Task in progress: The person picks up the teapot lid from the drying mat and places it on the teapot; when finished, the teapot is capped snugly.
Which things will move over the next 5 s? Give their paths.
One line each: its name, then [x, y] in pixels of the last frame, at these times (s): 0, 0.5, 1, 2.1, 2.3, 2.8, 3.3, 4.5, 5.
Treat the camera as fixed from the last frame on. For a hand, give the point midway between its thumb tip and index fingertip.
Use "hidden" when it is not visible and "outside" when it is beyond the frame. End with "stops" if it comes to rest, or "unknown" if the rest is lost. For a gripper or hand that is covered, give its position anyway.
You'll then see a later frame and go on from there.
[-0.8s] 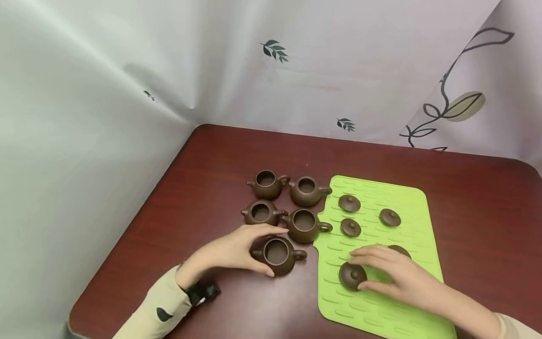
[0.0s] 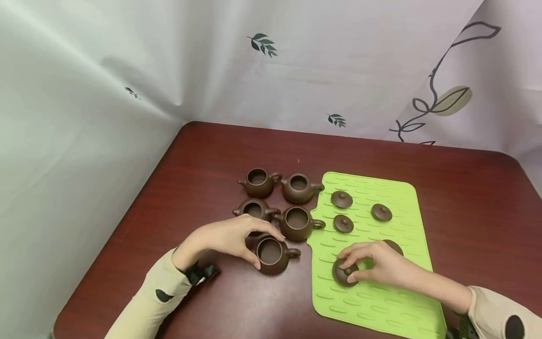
brown clay teapot lid: [345, 272] [344, 271] [345, 277] [293, 255] [278, 253] [269, 252] stops
left hand: [268, 257] [267, 258] [267, 258] [268, 256] [269, 251] [270, 249] [268, 249] [251, 217] [250, 216]
right hand: [342, 279] [344, 279] [343, 289] [291, 261] [275, 259] [264, 257] [264, 258] [339, 257] [380, 261]

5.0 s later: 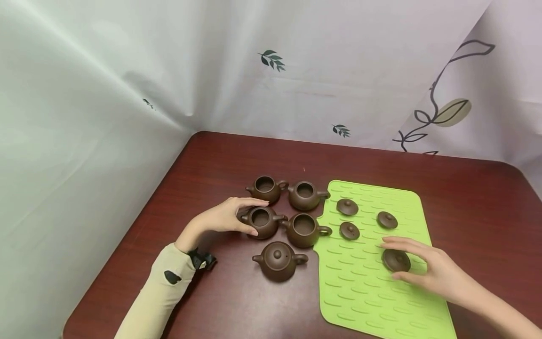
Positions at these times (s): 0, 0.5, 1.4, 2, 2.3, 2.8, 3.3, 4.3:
brown clay teapot lid: [395, 260] [395, 260] [396, 260] [395, 261] [395, 260] [395, 262] [387, 240] [303, 222]
left hand: [259, 221] [258, 222] [261, 223] [275, 220] [272, 221] [284, 225] [296, 228] [295, 226]
right hand: [387, 265] [394, 264] [395, 265] [396, 264] [396, 264] [397, 266] [388, 243] [302, 221]

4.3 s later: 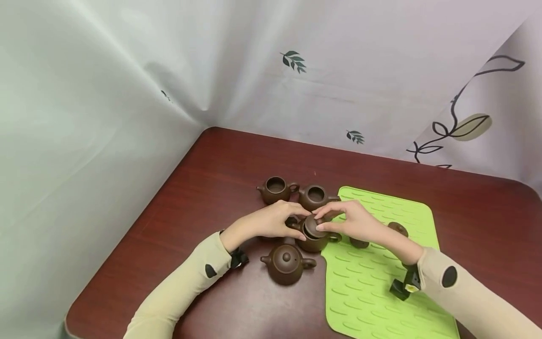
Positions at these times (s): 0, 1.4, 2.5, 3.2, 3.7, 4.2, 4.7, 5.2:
brown clay teapot lid: [359, 242] [359, 242] [361, 237] [353, 217] [314, 203] [277, 211] [269, 217] [271, 218]
left hand: [307, 230] [275, 223] [268, 221] stops
right hand: [315, 226] [336, 234] [360, 241] [354, 220] [313, 206] [274, 213] [264, 219] [271, 226]

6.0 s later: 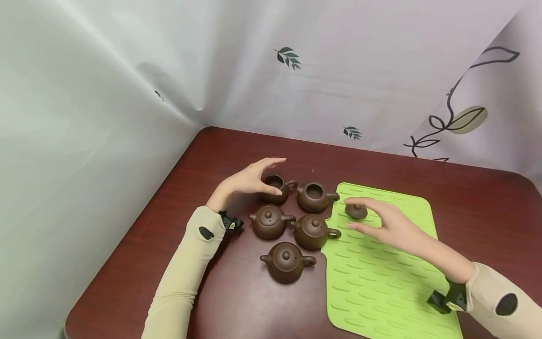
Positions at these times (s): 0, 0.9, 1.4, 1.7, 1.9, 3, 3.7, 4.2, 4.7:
brown clay teapot lid: [356, 210] [357, 210] [358, 210] [358, 206] [353, 201] [287, 177] [274, 182] stops
left hand: [280, 176] [277, 186] [277, 186] [277, 187] [277, 187] [277, 183] [275, 180] [275, 183] [275, 185]
right hand: [346, 216] [356, 208] [355, 212] [355, 207] [352, 200] [284, 175] [272, 179] [267, 181] [267, 187]

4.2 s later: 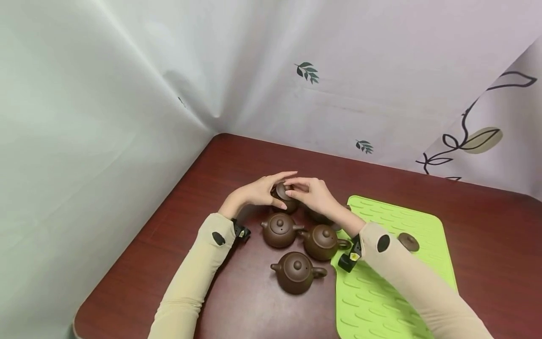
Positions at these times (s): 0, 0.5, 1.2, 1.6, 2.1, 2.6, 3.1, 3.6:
brown clay teapot lid: [408, 242] [408, 242] [408, 242] [408, 242] [408, 242] [408, 240] [395, 223] [366, 203]
left hand: [288, 191] [289, 193] [307, 196] [318, 198] [328, 205] stops
right hand: [281, 189] [281, 195] [343, 207] [384, 227] [409, 238] [411, 240] [397, 222] [367, 201]

